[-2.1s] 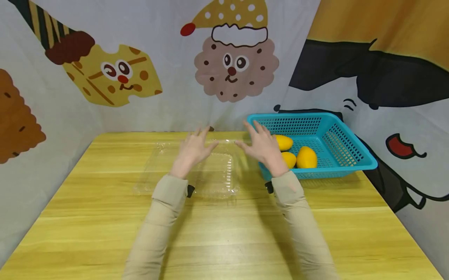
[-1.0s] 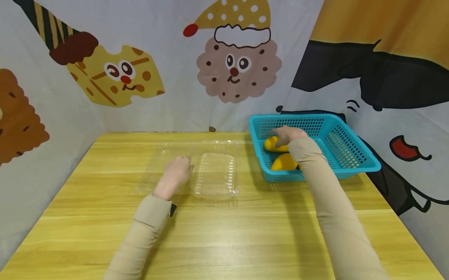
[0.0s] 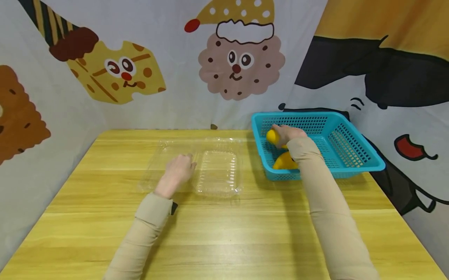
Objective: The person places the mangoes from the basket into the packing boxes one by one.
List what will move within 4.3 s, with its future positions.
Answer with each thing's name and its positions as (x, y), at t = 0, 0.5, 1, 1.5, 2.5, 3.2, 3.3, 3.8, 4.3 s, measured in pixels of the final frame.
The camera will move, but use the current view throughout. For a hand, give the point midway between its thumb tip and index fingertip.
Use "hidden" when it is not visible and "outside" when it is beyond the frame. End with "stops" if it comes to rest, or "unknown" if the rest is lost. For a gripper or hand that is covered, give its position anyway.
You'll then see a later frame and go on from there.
yellow mango: (278, 138) (278, 130) (259, 127) (224, 136) (216, 157) (210, 159) stops
right hand: (277, 136) (273, 127) (253, 123) (222, 134) (210, 152) (210, 149) (210, 149) (221, 143) (245, 135)

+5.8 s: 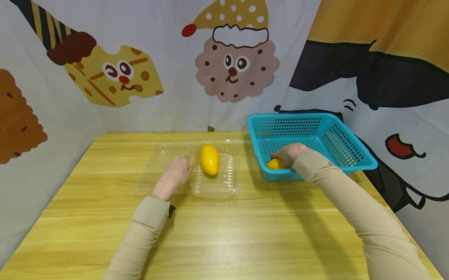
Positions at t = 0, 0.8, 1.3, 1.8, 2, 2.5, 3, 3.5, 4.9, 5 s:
yellow mango: (280, 163) (281, 159) (276, 145) (263, 135) (257, 135) (237, 140) (224, 148) (222, 151) (226, 161) (226, 161)
right hand: (283, 164) (280, 157) (273, 147) (260, 137) (255, 136) (237, 140) (227, 149) (224, 152) (228, 151) (227, 149)

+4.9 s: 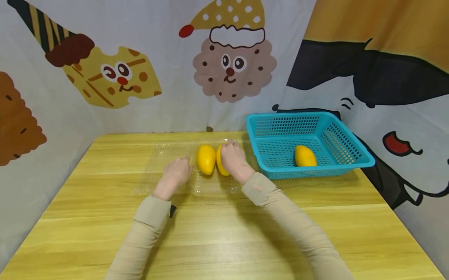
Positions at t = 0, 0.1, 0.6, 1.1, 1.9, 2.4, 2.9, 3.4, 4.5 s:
yellow mango: (305, 157) (305, 157) (305, 157) (305, 157) (304, 156) (300, 157) (299, 157) (295, 158) (262, 140)
right hand: (226, 151) (225, 149) (239, 136) (271, 133) (301, 149) (298, 155) (296, 156) (290, 158) (257, 142)

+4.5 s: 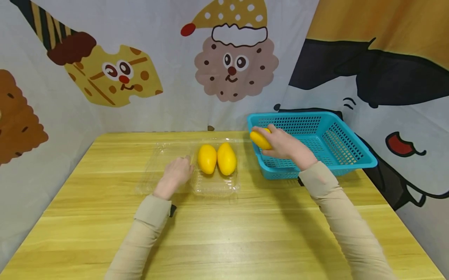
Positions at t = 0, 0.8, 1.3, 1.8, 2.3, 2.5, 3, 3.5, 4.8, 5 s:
yellow mango: (264, 140) (223, 161) (215, 172) (212, 178) (212, 180) (214, 182) (207, 184) stops
left hand: (192, 164) (192, 163) (192, 164) (192, 164) (192, 164) (192, 162) (174, 158) (151, 174) (147, 137) (159, 133)
right hand: (259, 142) (215, 162) (207, 174) (205, 180) (206, 181) (211, 173) (238, 160) (238, 167) (228, 169) (227, 169)

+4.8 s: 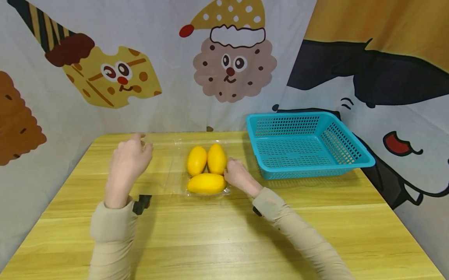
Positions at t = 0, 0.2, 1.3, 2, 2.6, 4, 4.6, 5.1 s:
left hand: (146, 138) (158, 134) (201, 154) (195, 156) (197, 156) (192, 154) (191, 153) unknown
right hand: (227, 169) (226, 169) (225, 158) (224, 151) (222, 147) (225, 156) (223, 187) (220, 195)

